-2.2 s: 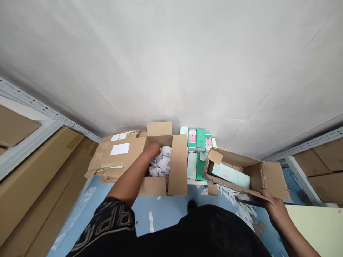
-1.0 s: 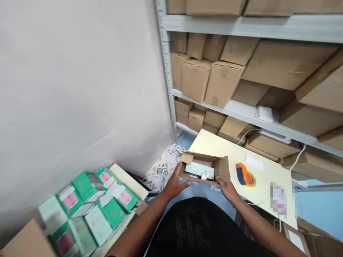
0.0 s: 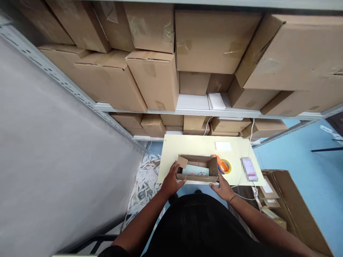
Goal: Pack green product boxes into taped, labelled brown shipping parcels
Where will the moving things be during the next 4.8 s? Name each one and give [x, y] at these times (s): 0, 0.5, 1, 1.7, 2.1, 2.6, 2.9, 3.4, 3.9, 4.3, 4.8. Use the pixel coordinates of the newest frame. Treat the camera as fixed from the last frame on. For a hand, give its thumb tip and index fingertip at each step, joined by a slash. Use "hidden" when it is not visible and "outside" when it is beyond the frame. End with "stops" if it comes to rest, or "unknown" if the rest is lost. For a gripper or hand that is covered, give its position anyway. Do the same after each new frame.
orange and blue tape dispenser: [222, 165] [222, 165] [222, 165] [222, 165] [222, 165] [220, 162] [222, 158] [190, 165] stops
left hand: [184, 180]/[180, 165] [174, 180]/[183, 175] [176, 185]/[184, 171] [183, 171]/[179, 155] [183, 170]/[185, 163] [184, 170]/[188, 165] [186, 169]/[189, 165] [181, 155]/[185, 159] [176, 160]/[177, 162] [175, 163]/[177, 163] [187, 179]/[183, 160]
right hand: [211, 183]/[214, 168] [213, 186]/[213, 168] [213, 180]/[216, 163] [210, 172]/[208, 169] [209, 169]/[213, 160] [217, 165]/[220, 165] [227, 159]/[226, 162] [191, 159]/[198, 165] [191, 160]/[199, 166] [190, 160]/[198, 163] [189, 160]/[198, 162]

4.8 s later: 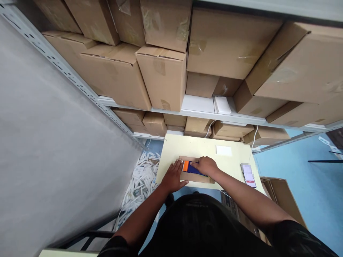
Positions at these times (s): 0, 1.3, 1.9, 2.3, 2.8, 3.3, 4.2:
small brown shipping box: [196, 172] [197, 168] [194, 169] [197, 163] [197, 154] stops
orange and blue tape dispenser: [193, 168] [226, 183] [228, 172] [230, 172] [228, 171] [232, 174] [241, 169]
left hand: [186, 182]/[183, 162] [185, 181]/[183, 161] [182, 178]/[179, 168] [184, 169]/[182, 165] [181, 173]/[180, 169] [223, 164]/[220, 160] [232, 161]/[229, 162]
right hand: [190, 163]/[198, 166] [220, 171]/[224, 179] [218, 183]/[218, 172] [211, 164]/[212, 164] [221, 176]/[226, 174] [232, 181]/[229, 180] [237, 171]/[239, 178]

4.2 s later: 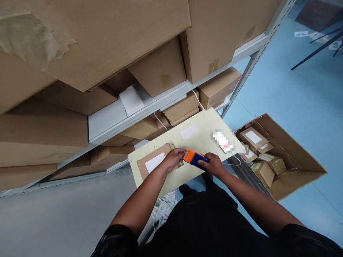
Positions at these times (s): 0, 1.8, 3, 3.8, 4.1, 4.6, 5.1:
small brown shipping box: [154, 163] [156, 176] [154, 171] [157, 172] [160, 171] [157, 169] [157, 172]
orange and blue tape dispenser: [196, 159] [184, 183] [186, 182] [188, 177] [187, 172] [177, 157] hidden
left hand: [187, 154]/[188, 154] [148, 197]/[146, 171] [174, 188]/[160, 176] [162, 183]/[151, 169] [168, 192]/[158, 177] [168, 184]/[163, 171] [175, 189]/[165, 175]
right hand: [198, 160]/[205, 163] [187, 170]/[183, 176] [189, 170]/[185, 176] [191, 167]/[190, 173] [191, 163]/[187, 168] [178, 147]/[179, 152] unknown

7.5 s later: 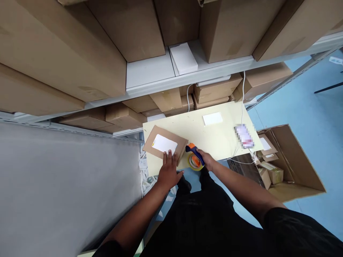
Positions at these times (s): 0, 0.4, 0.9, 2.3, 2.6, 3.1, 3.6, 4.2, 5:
small brown shipping box: [166, 145] [163, 142] [166, 144] [169, 145] [173, 148] [173, 146] [173, 145] [169, 147] [171, 148]
orange and blue tape dispenser: [195, 156] [191, 140] [178, 176] [218, 139] [218, 139] [218, 139] [218, 139] [217, 139] [148, 61]
left hand: [181, 169]/[175, 151] [168, 154]/[160, 139] [173, 157]/[164, 141] [152, 159]/[153, 155] [159, 168]/[157, 160] [155, 167]/[153, 153] [155, 162]/[153, 152] [184, 135]/[188, 134] [159, 165]/[163, 162]
right hand: [196, 146]/[193, 151] [191, 133]/[191, 141] [171, 174]/[179, 172] [189, 161]/[189, 148] [187, 162]/[185, 155] [183, 152]/[184, 146] [185, 154]/[186, 144] [213, 150]/[214, 145] [150, 73]/[150, 66]

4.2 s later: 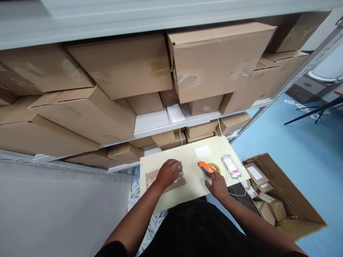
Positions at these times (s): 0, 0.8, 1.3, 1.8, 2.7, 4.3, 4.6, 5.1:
orange and blue tape dispenser: [209, 170] [153, 118] [150, 119] stops
white shipping label: [202, 151] [202, 151] [202, 151] [202, 151] [203, 149] [217, 140] [210, 150] [189, 154]
left hand: [178, 168]/[181, 166] [156, 199]/[160, 195] [158, 196]/[162, 192] [196, 160]/[196, 161] [197, 152]/[198, 153] [211, 148]/[209, 147] [192, 139]/[200, 149] [170, 162]/[171, 168]
right hand: [206, 181]/[206, 176] [155, 128]/[155, 123] [160, 132]/[161, 123] [212, 190]/[212, 193] [221, 182]/[218, 183] [224, 144]/[223, 149] [224, 150]/[219, 143] [187, 167]/[185, 166]

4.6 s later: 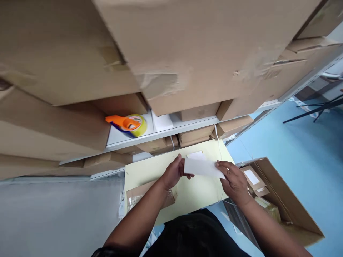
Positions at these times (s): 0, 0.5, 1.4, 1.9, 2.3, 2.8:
white shipping label: [204, 168] [180, 174] [169, 199] [169, 207] [162, 212] [159, 198]
left hand: [182, 155]/[191, 167] [145, 203]/[148, 207] outside outside outside outside
right hand: [221, 173]/[215, 165] [171, 204]/[170, 196] [134, 255]/[141, 244] outside/[147, 256] outside outside/[146, 247]

